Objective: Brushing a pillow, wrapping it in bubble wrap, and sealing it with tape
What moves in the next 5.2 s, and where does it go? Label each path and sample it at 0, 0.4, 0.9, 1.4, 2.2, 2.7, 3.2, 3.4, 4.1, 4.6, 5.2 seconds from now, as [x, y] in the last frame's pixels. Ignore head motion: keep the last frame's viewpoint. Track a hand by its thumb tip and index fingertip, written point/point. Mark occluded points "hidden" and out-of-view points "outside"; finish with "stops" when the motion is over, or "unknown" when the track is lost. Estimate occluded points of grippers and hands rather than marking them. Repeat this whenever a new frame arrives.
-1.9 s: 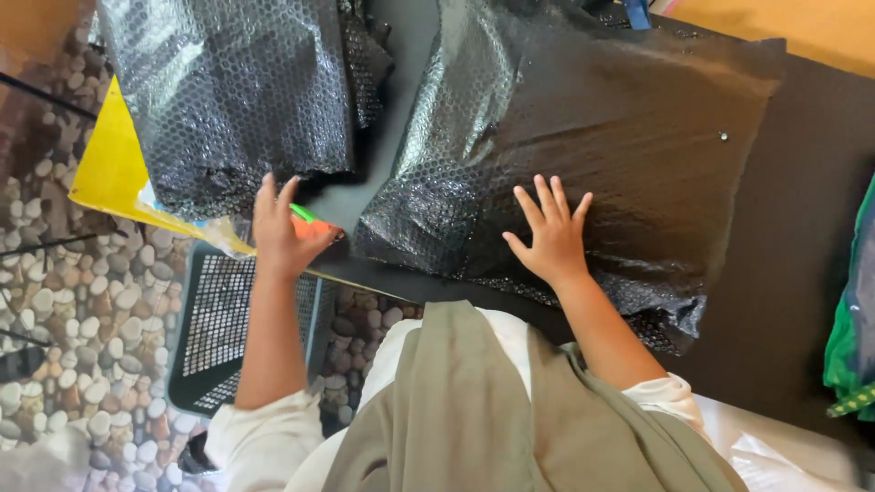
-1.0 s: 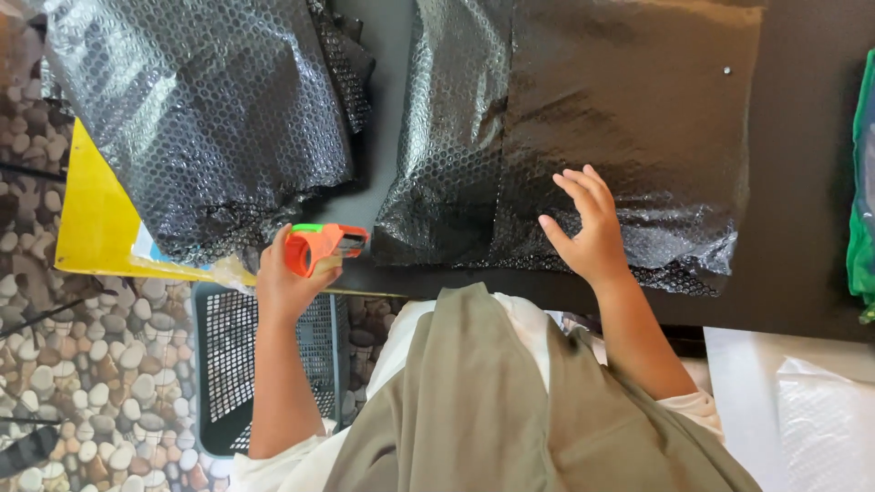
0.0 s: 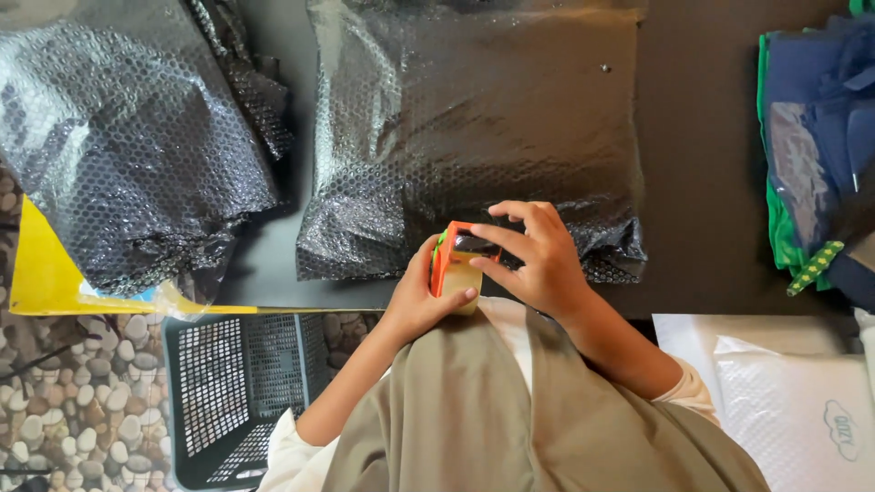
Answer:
orange tape dispenser with tape roll: [458, 265] [469, 269] [467, 269] [479, 252] [468, 271] [457, 272] [390, 276] [382, 286] [240, 259] [258, 275] [250, 264]
piece of clear tape: hidden hidden hidden hidden [549, 210] [535, 205] [468, 211] [449, 212] [374, 218] [398, 150] [437, 80]
left hand: [482, 285]/[448, 229] [494, 317]/[449, 236] [489, 319]/[454, 228] [476, 295]/[467, 275] [443, 312]/[454, 273] [429, 312]/[436, 289] [355, 332]/[360, 306] [357, 347]/[347, 321] [240, 301]/[240, 308] [286, 293]/[249, 283] [416, 136]/[393, 130]
right hand: [471, 257]/[474, 228] [490, 243]/[494, 241] [491, 258]/[501, 264] [514, 239]/[522, 239] [585, 183]/[596, 189] [572, 176]/[581, 177] [417, 242]/[416, 239] [405, 244]/[402, 245] [385, 204]/[389, 202] [415, 135]/[423, 130] [442, 86]/[447, 90]

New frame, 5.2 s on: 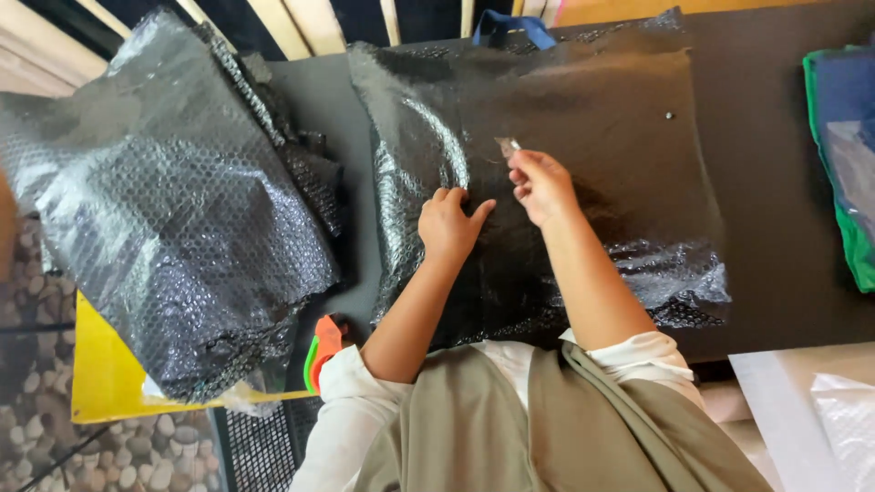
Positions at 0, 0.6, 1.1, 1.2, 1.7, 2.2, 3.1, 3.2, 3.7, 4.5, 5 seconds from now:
orange tape dispenser with tape roll: [325, 350] [325, 350] [325, 350] [325, 350] [325, 350] [325, 350] [338, 360] [343, 364] [349, 374] [349, 374] [342, 363]
black bubble-wrapped package: [540, 184] [537, 185] [539, 184] [539, 184] [539, 183] [540, 192] [540, 192] [540, 192] [539, 197] [547, 198] [555, 205]
piece of clear tape: [509, 148] [469, 166] [463, 173] [462, 175] [459, 171] [467, 173] stops
left hand: [490, 205]/[464, 200] [470, 205]/[460, 211] [473, 206]/[452, 179] [474, 205]/[453, 178] [471, 207]/[462, 179] [453, 193]/[445, 169] [374, 378]/[305, 366] [375, 377]/[310, 366] [518, 311]/[518, 283] [422, 332]/[403, 318] [375, 368]/[324, 362]
right hand: [515, 153]/[518, 156] [472, 166]/[482, 166] [466, 174]/[475, 172] [468, 171]/[474, 172] [465, 193]/[460, 160] [576, 217]/[572, 185] [671, 267]/[670, 253] [657, 274]/[655, 263] [574, 288]/[560, 279] [581, 329]/[564, 307] [577, 328]/[558, 305]

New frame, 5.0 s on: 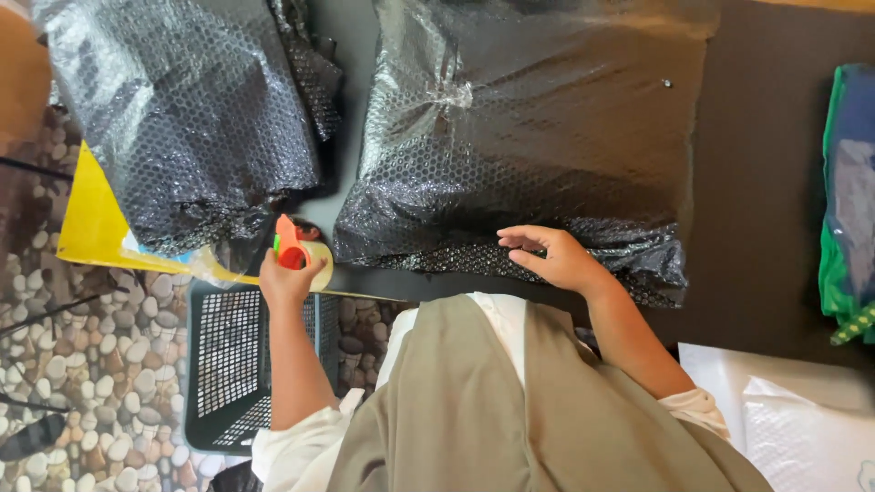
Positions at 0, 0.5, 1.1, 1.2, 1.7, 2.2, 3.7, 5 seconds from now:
orange tape dispenser with tape roll: [298, 253] [467, 292] [512, 298] [518, 299] [559, 313] [573, 320] [313, 319] [163, 415]
piece of clear tape: hidden hidden hidden hidden hidden hidden [367, 242] [251, 292]
left hand: [329, 267]/[283, 251] [467, 356]/[436, 249] [520, 345]/[488, 279] [524, 344]/[496, 289] [561, 357]/[539, 358] [569, 360]/[559, 349] [287, 365]/[299, 355] [173, 459]/[184, 464]
right hand: [511, 254]/[500, 231] [511, 258]/[500, 211] [552, 261]/[557, 262] [561, 265]/[566, 268] [608, 309]/[613, 318] [617, 314]/[636, 308] [397, 199]/[412, 199] [263, 283]/[265, 277]

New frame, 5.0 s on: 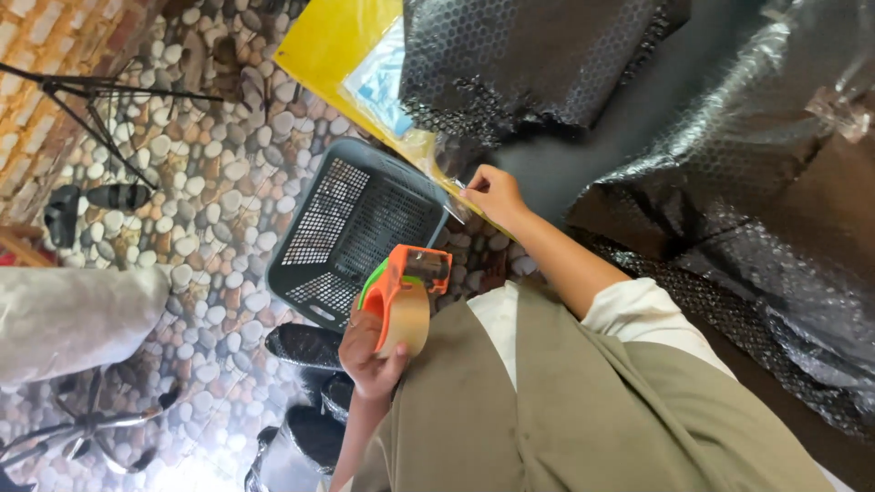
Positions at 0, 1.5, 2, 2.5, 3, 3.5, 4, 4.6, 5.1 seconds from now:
orange tape dispenser with tape roll: [401, 298] [511, 298] [569, 313] [600, 327] [605, 330] [615, 336] [612, 337] [588, 326] [490, 331]
piece of clear tape: hidden hidden hidden hidden hidden hidden [722, 322] [623, 263] [526, 272]
left hand: [407, 350]/[393, 352] [520, 342]/[493, 343] [571, 355]/[541, 356] [605, 369]/[565, 370] [616, 382]/[573, 375] [620, 393]/[573, 374] [611, 392]/[565, 371] [576, 370]/[536, 363] [508, 398]/[480, 393]
right hand: [464, 194]/[469, 189] [569, 267]/[549, 257] [643, 276]/[636, 275] [655, 283]/[654, 276] [687, 325]/[687, 327] [673, 345]/[678, 341] [763, 302]/[764, 298] [626, 243]/[626, 241] [533, 259]/[534, 253]

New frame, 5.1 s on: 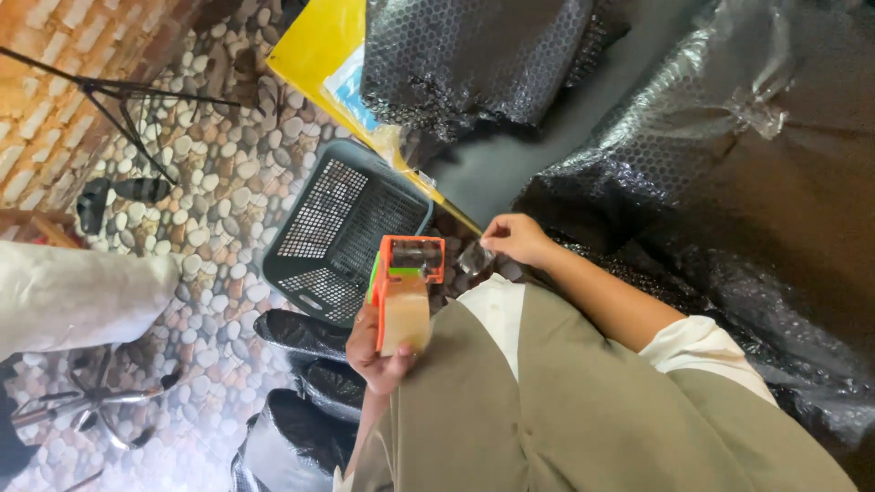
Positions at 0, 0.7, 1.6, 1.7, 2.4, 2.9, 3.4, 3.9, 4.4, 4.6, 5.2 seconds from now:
orange tape dispenser with tape roll: [405, 291] [368, 296] [406, 272] [409, 275] [409, 286] [419, 289] [402, 263] [395, 260] [396, 252] [398, 254] [405, 249]
piece of clear tape: [474, 257] [439, 213] [427, 203] stops
left hand: [411, 349]/[395, 349] [365, 338]/[358, 346] [399, 310]/[380, 311] [400, 312]/[381, 313] [401, 326]/[380, 325] [409, 326]/[390, 326] [419, 314]/[391, 313] [422, 307]/[396, 308] [413, 280]/[397, 289] [426, 295]/[398, 294] [413, 291]/[391, 292]
right hand: [482, 245]/[483, 240] [442, 201]/[449, 169] [453, 232]/[439, 233] [450, 237]/[440, 236] [440, 249]/[439, 245] [445, 251]/[450, 247] [465, 251]/[463, 239] [439, 241]/[445, 222] [441, 225]/[444, 216] [438, 228]/[442, 220] [439, 268]/[444, 270]

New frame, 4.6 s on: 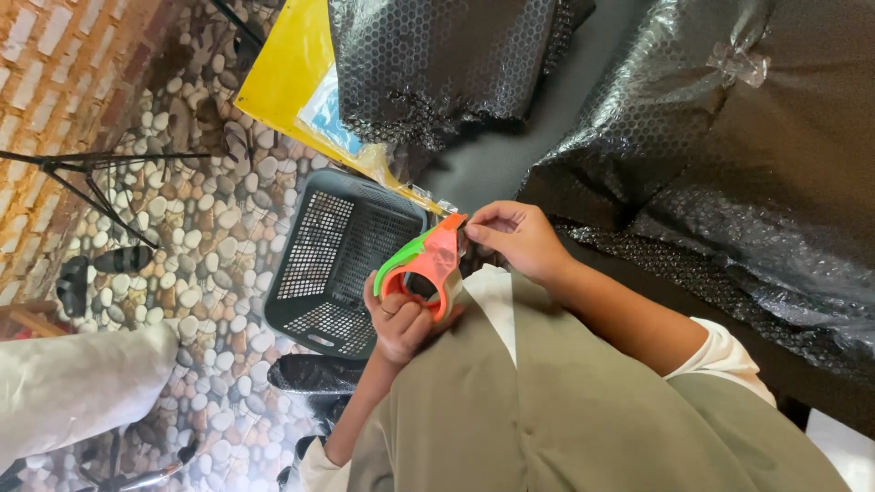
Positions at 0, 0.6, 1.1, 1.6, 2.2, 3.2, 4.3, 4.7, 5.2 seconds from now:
orange tape dispenser with tape roll: [422, 271] [428, 265] [445, 288] [448, 305] [375, 304] [405, 301] [433, 296] [439, 292] [457, 289]
piece of clear tape: hidden hidden hidden [525, 225] [473, 250] [471, 223] stops
left hand: [460, 307]/[430, 312] [444, 305]/[421, 311] [445, 328]/[429, 324] [429, 348]/[415, 344] [382, 368]/[373, 363] [397, 346]/[387, 350] [417, 333]/[398, 340] [433, 328]/[408, 336] [456, 326]/[429, 330]
right hand: [460, 237]/[462, 227] [472, 277]/[477, 278] [476, 276]/[480, 266] [540, 206]/[548, 203] [476, 249]/[480, 244] [469, 217]/[467, 202] [471, 254]/[467, 251] [479, 254]/[478, 250] [509, 292]/[516, 264]

